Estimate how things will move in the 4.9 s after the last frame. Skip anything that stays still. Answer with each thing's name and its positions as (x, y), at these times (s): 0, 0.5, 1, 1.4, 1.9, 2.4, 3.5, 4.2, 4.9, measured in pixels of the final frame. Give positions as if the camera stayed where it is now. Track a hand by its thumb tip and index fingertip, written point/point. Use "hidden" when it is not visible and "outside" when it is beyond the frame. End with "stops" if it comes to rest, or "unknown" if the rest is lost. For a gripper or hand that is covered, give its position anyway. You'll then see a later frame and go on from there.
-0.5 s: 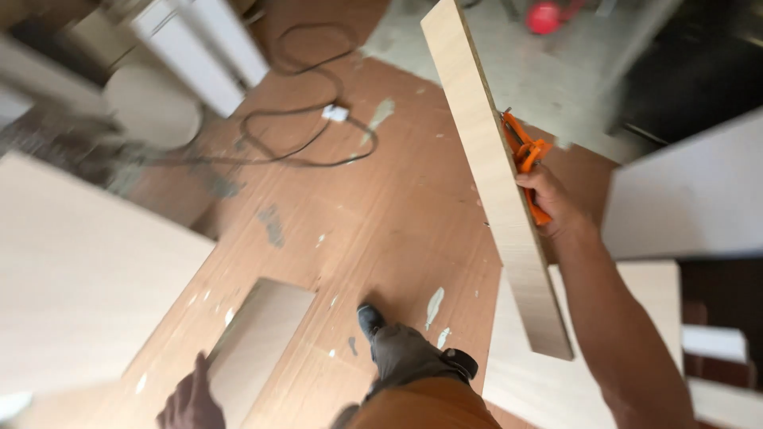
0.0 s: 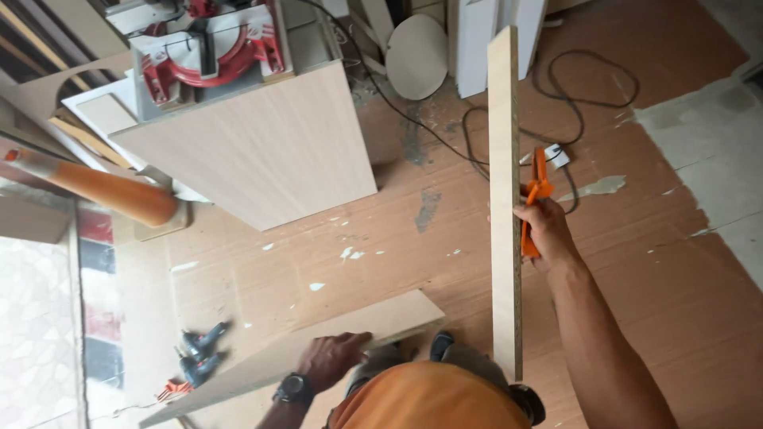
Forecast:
narrow light wood strip: (505, 205) (392, 154) (374, 161) (396, 186) (381, 162) (349, 141) (378, 168) (380, 167) (357, 166)
large light wood panel: (292, 361) (356, 340) stops
orange corner clamp: (535, 197) (413, 146) (420, 200) (429, 277) (428, 292) (433, 282) (430, 307) stops
left hand: (366, 357)/(370, 335) (383, 268)/(378, 246) (414, 236)/(402, 221) (428, 257)/(418, 243) (430, 251)/(420, 237) (432, 245)/(417, 228) (433, 294)/(422, 255) (434, 290)/(423, 251) (431, 297)/(418, 253)
right hand: (514, 208)/(507, 198) (396, 156)/(399, 158) (410, 202)/(414, 204) (415, 292)/(428, 281) (401, 298)/(434, 296) (411, 288)/(447, 274) (425, 338)/(431, 328) (426, 329)/(429, 322) (418, 334)/(419, 325)

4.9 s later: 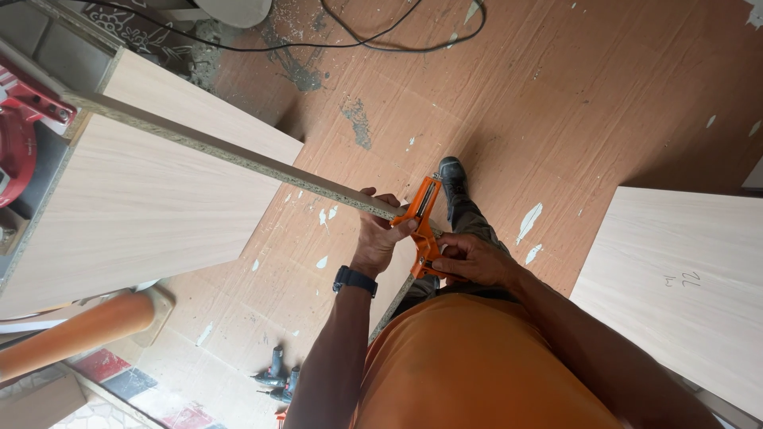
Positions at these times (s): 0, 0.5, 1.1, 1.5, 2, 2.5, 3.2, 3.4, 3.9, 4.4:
narrow light wood strip: (244, 158) (247, 166) (291, 136) (286, 138) (298, 145) (296, 142) (292, 138) (290, 138) (285, 134) (284, 136)
left hand: (419, 223)/(377, 190) (421, 226)/(378, 194) (431, 219)/(393, 184) (425, 216)/(388, 184) (426, 215)/(392, 187) (423, 210)/(388, 183) stops
right hand: (432, 268)/(428, 257) (434, 269)/(429, 257) (434, 265)/(436, 252) (437, 265)/(448, 250) (433, 265)/(441, 245) (465, 182)/(453, 175) (423, 171)/(423, 168) (421, 160)/(422, 162) (446, 182)/(424, 164) (436, 182)/(431, 177)

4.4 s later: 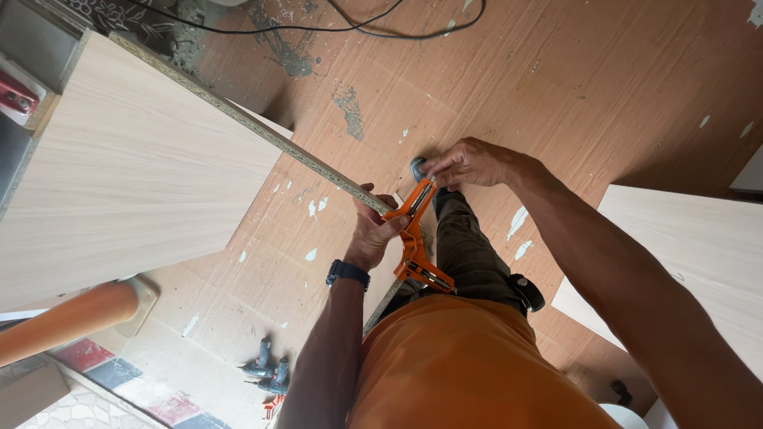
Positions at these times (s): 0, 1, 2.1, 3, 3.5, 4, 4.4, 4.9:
orange corner clamp: (411, 240) (413, 239) (413, 241) (416, 240) (405, 232) (398, 232) stops
left hand: (411, 219)/(375, 186) (411, 218)/(375, 186) (412, 220)/(376, 188) (414, 220)/(375, 186) (402, 213)/(368, 182) (397, 208)/(363, 178) stops
right hand: (429, 188)/(425, 182) (444, 185)/(420, 168) (419, 170)/(454, 192) (434, 239)/(429, 229) (420, 235)/(419, 223) (412, 232)/(411, 218) stops

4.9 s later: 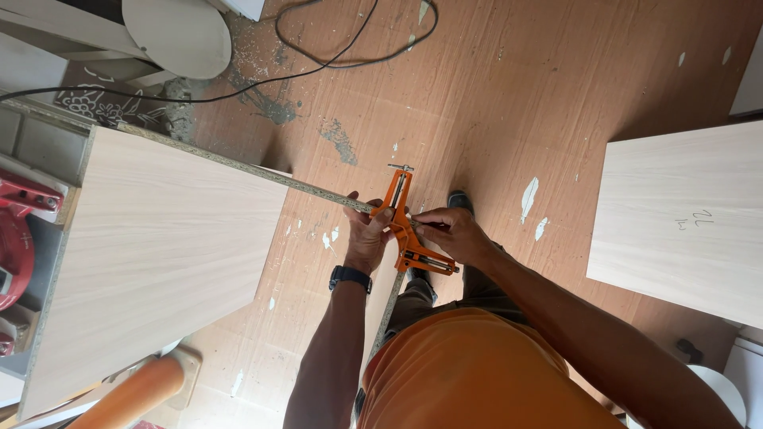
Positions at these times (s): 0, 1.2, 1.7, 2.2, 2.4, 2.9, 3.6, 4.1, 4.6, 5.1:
right hand: (417, 230)/(413, 217) (416, 228)/(406, 214) (415, 225)/(405, 211) (412, 225)/(402, 212) (407, 220)/(400, 210) (437, 261)/(430, 246) (455, 281)/(446, 259) (448, 255)/(447, 288) (447, 274)/(452, 242) (446, 268)/(448, 277)

